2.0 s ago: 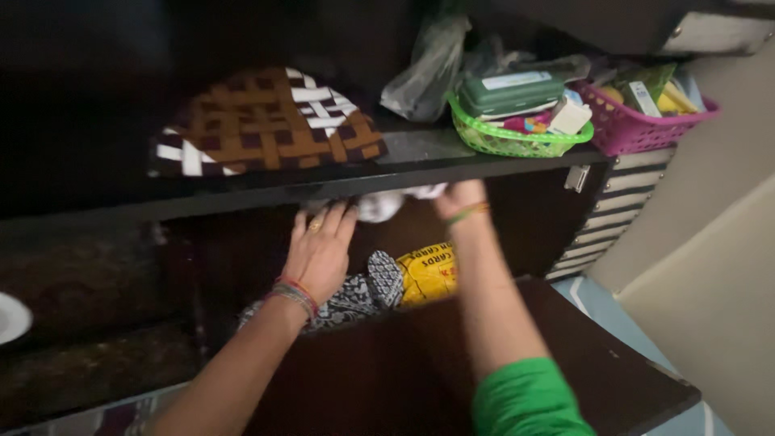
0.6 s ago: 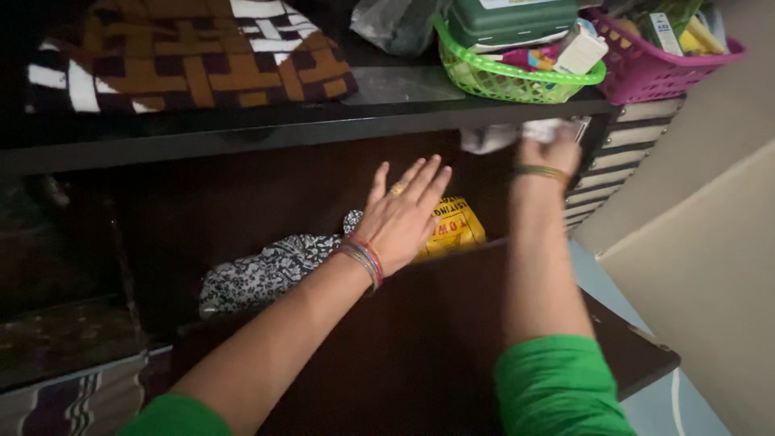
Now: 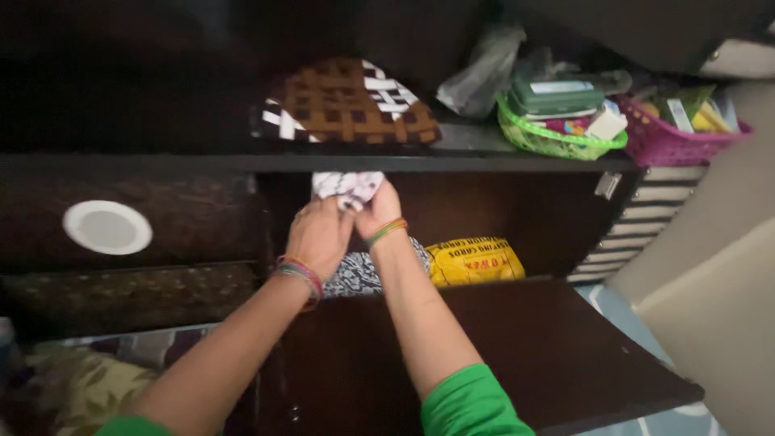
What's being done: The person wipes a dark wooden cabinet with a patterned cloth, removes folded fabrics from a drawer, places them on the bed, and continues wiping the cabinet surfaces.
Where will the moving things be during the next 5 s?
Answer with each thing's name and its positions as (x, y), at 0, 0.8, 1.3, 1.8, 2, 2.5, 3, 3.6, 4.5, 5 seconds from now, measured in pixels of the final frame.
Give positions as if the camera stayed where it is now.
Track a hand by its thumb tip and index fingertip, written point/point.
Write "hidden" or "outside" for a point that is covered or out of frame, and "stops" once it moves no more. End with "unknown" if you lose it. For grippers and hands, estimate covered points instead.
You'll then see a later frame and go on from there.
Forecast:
white patterned wiping cloth: (348, 188) (444, 184) (428, 187) (446, 182) (291, 196) (473, 174) (287, 196) (506, 175) (527, 176) (533, 195)
left hand: (353, 212)/(338, 203) (404, 168)/(417, 121) (412, 172)/(412, 124) (409, 164)/(415, 122) (406, 167)/(413, 124) (408, 171)/(408, 121) (409, 174)/(410, 122) (409, 171)/(407, 119) (410, 192)/(434, 152) (490, 281)/(482, 261)
right hand: (368, 169)/(363, 171) (475, 168)/(467, 155) (436, 162)/(422, 149) (471, 156)/(455, 149) (358, 174)/(340, 166) (510, 159)/(511, 149) (354, 167)/(339, 153) (544, 162)/(541, 152) (554, 155)/(563, 138) (539, 210)/(527, 199)

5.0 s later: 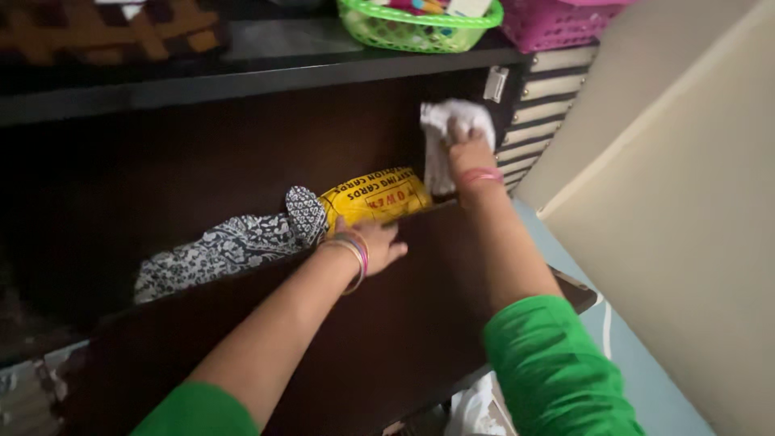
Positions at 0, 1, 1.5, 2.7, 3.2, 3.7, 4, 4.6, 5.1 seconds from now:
white patterned wiping cloth: (451, 136) (460, 114) (434, 179) (219, 202) (396, 139) (202, 247) (392, 175) (176, 203) (247, 176)
left hand: (403, 250)/(396, 226) (403, 301)/(379, 270) (363, 313)/(330, 275) (333, 320)/(309, 256) (328, 318)/(306, 255) (330, 311)/(305, 249) (330, 316)/(310, 260) (212, 199)/(218, 202) (190, 169)/(166, 161)
right hand: (458, 152)/(444, 141) (438, 128)/(435, 113) (428, 173)/(433, 166) (253, 154)/(262, 156) (354, 144)/(358, 138) (232, 217)/(228, 214) (372, 165)/(370, 161) (213, 171)/(209, 152) (268, 139)/(282, 126)

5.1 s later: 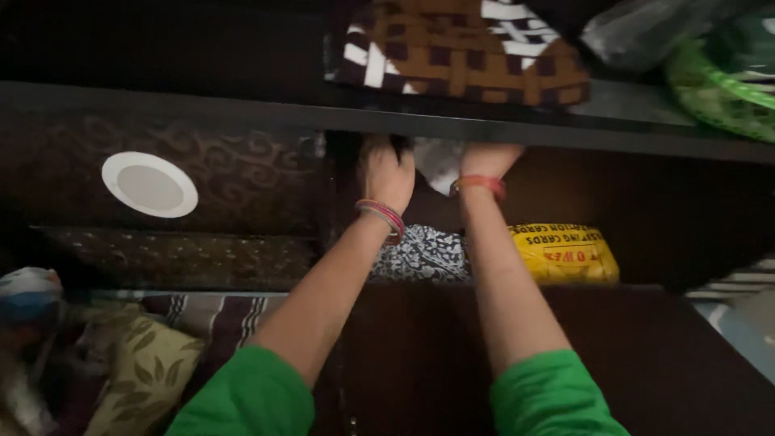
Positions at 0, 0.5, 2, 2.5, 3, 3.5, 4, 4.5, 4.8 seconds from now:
white patterned wiping cloth: (438, 163) (419, 156) (423, 191) (418, 191) (484, 224) (313, 312) hidden (200, 396) (432, 363)
black-and-white floral fabric: (424, 254) (424, 254) (460, 251) (447, 230) (550, 242) outside outside outside outside
left hand: (413, 147)/(389, 133) (400, 156)/(371, 152) (414, 198)/(404, 167) (407, 202)/(404, 167) (457, 230)/(435, 179) (235, 357)/(217, 217) unknown
right hand: (474, 135)/(492, 126) (443, 150)/(437, 151) (396, 229)/(409, 215) (448, 230)/(470, 218) (539, 237)/(555, 213) outside/(461, 416) outside outside/(211, 406) (419, 344)/(414, 302)

